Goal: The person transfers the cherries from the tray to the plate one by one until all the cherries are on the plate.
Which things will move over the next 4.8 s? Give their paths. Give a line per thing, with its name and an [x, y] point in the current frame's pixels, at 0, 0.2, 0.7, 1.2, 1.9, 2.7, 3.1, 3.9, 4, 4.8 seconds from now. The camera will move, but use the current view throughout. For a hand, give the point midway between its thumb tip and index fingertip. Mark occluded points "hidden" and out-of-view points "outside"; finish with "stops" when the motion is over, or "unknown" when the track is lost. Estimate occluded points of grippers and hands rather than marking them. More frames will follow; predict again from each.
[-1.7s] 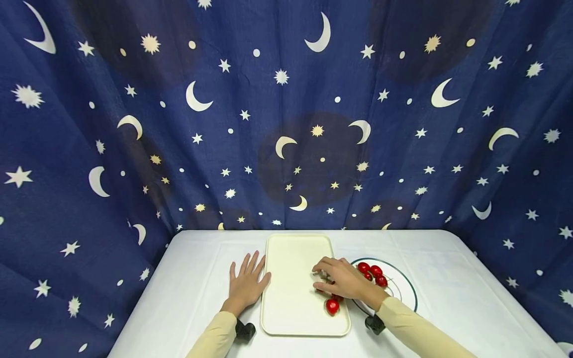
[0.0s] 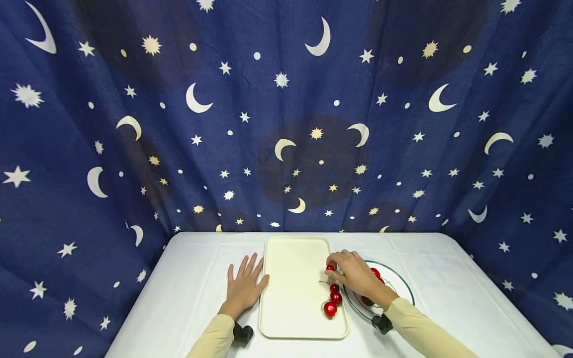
small red cherry: [330, 267] [341, 264] [354, 267] [356, 270] [366, 272] [366, 272] [366, 272] [366, 272] hidden hidden
dark red cherry with stem: [334, 288] [334, 288] [334, 288] [334, 288] [334, 288] hidden hidden [332, 281] [334, 278] [354, 267]
right hand: [336, 271] [347, 266] [359, 268] [361, 272] [334, 277] [334, 286] [335, 286] [336, 286] [336, 283] [358, 269]

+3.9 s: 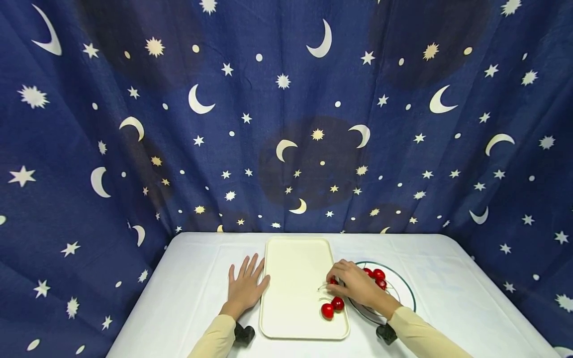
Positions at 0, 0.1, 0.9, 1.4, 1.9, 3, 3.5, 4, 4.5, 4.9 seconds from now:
dark red cherry with stem: [333, 281] [335, 278] [355, 267] [359, 271] [359, 274] hidden hidden hidden hidden hidden
red cherry with stem: [338, 304] [338, 304] [338, 304] [338, 304] [338, 304] [337, 302] [336, 297] [342, 283] [352, 268] [358, 268]
right hand: [337, 287] [337, 283] [359, 270] [363, 272] [357, 272] [342, 305] [343, 302] [348, 287] [359, 270] [364, 270]

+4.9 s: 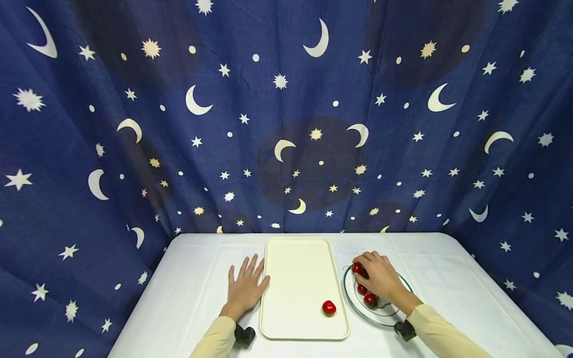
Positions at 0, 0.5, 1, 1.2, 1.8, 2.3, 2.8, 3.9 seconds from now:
large bright red cherry: [329, 307] [329, 307] [329, 307] [329, 307] [328, 303] [329, 301] [338, 279] [357, 274]
right hand: [364, 269] [367, 268] [346, 274] [339, 283] [334, 307] [334, 308] [343, 282] [362, 272]

